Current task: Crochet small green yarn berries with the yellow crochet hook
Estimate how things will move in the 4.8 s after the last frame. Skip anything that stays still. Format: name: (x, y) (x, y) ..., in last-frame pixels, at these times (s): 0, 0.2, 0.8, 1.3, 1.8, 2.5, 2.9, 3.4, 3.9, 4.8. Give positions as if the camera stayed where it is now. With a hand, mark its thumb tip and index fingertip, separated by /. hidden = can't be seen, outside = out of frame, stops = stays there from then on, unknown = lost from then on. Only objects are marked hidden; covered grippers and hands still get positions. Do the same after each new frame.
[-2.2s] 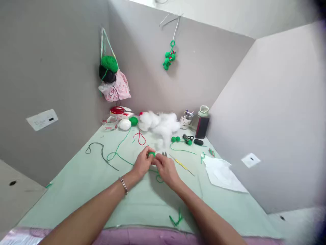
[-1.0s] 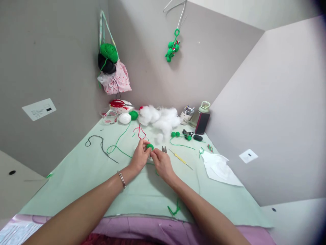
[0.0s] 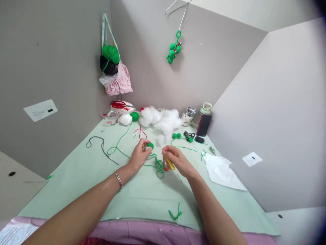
small green crochet berry: (150, 146) (151, 147) (152, 147) (152, 150) (152, 145) (155, 146) (154, 150) (157, 150) (153, 150) (153, 150)
yellow crochet hook: (170, 163) (166, 165) (168, 161) (159, 172) (164, 164) (182, 159) stops
left hand: (153, 145)/(153, 141) (154, 147)/(153, 142) (155, 149)/(155, 145) (156, 149)/(156, 145) (153, 146)/(153, 142) (154, 147)/(156, 143) (156, 144)/(157, 145) (157, 147)/(158, 148) (157, 148)/(157, 144) (158, 148)/(157, 145)
right hand: (162, 152)/(163, 155) (158, 156)/(154, 157) (159, 152)/(156, 155) (153, 160)/(154, 159) (155, 159)/(149, 166) (155, 156)/(155, 150) (163, 146)/(163, 152) (155, 152)/(161, 160) (156, 155)/(159, 161) (156, 155)/(159, 160)

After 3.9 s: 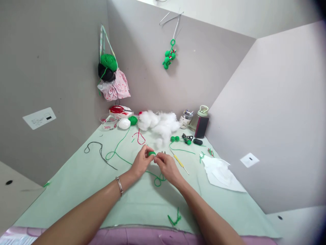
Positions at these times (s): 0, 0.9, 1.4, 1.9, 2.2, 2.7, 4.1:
yellow crochet hook: (179, 161) (179, 161) (179, 161) (179, 161) (179, 161) (179, 161) (164, 168)

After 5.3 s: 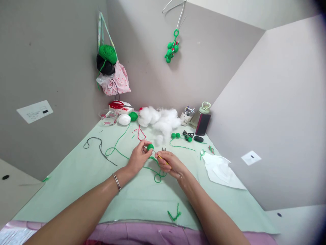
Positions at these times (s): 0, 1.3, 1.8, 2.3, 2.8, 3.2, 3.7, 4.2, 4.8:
small green crochet berry: (150, 147) (144, 143) (150, 147) (154, 152) (149, 151) (148, 150) (155, 160) stops
yellow crochet hook: (165, 162) hidden hidden (183, 160) stops
small tuft of white stuffing: (159, 139) (159, 139) (159, 139) (159, 139) (159, 139) (159, 139) (159, 139) (159, 138) (158, 150)
left hand: (153, 146)/(152, 145) (147, 140)/(148, 138) (155, 149)/(154, 145) (159, 154)/(159, 150) (156, 149)/(155, 144) (154, 147)/(154, 143) (152, 145)/(153, 142) (162, 134)/(162, 131) (158, 145)/(158, 142)
right hand: (157, 153)/(156, 157) (165, 154)/(162, 157) (160, 148)/(160, 155) (159, 153)/(160, 159) (154, 157)/(155, 164) (151, 156)/(150, 162) (156, 155)/(159, 163) (160, 153)/(163, 161) (160, 146)/(161, 148)

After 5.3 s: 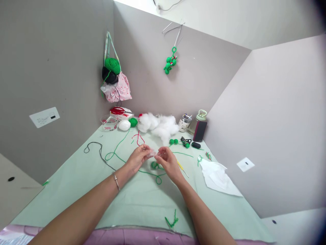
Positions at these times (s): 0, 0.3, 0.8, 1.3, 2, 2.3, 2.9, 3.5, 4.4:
small green crochet berry: (154, 165) (154, 165) (154, 165) (154, 165) (159, 151) (159, 151) (156, 151) (151, 152) (156, 153)
left hand: (153, 149)/(154, 146) (158, 155)/(159, 152) (157, 152)/(157, 150) (151, 146)/(152, 144) (157, 152)/(157, 150) (156, 150)/(156, 148) (157, 151)/(157, 149) (155, 150)/(155, 147) (155, 150)/(154, 147)
right hand: (155, 155)/(157, 152) (157, 153)/(160, 155) (154, 157)/(155, 158) (159, 165)/(154, 152) (159, 156)/(158, 147) (158, 158)/(156, 147) (159, 160)/(153, 149) (156, 153)/(158, 158) (153, 157)/(157, 157)

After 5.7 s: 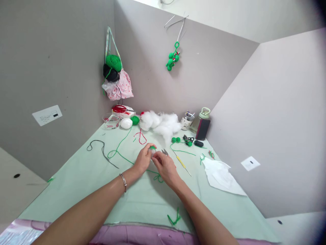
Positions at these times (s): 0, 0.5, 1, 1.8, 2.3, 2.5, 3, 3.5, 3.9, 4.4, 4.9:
left hand: (157, 148)/(156, 144) (161, 151)/(161, 149) (161, 152)/(164, 148) (158, 148)/(158, 145) (158, 148)/(158, 145) (160, 150)/(160, 148) (159, 150)/(159, 147) (158, 145)/(162, 147) (159, 149)/(161, 148) (160, 151)/(162, 148) (159, 149)/(158, 145)
right hand: (153, 159)/(153, 162) (156, 151)/(159, 160) (157, 152)/(160, 161) (158, 153)/(160, 161) (156, 153)/(157, 161) (157, 153)/(158, 161) (154, 157)/(154, 164) (159, 153)/(162, 160) (157, 154)/(161, 161) (158, 152)/(161, 160) (154, 155)/(155, 163)

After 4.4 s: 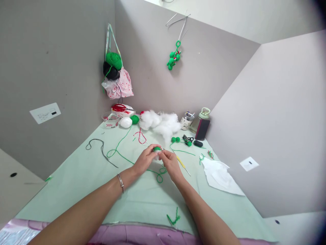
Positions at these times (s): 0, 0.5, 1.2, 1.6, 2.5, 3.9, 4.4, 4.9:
left hand: (160, 151)/(162, 148) (158, 148)/(158, 145) (160, 150)/(162, 148) (160, 149)/(160, 147) (159, 150)/(158, 147) (160, 149)/(161, 148) (156, 146)/(156, 143) (158, 148)/(159, 145)
right hand: (158, 152)/(160, 160) (153, 155)/(154, 163) (158, 153)/(158, 161) (153, 156)/(155, 163) (156, 151)/(157, 162) (158, 153)/(158, 160) (155, 154)/(154, 161) (158, 153)/(159, 160)

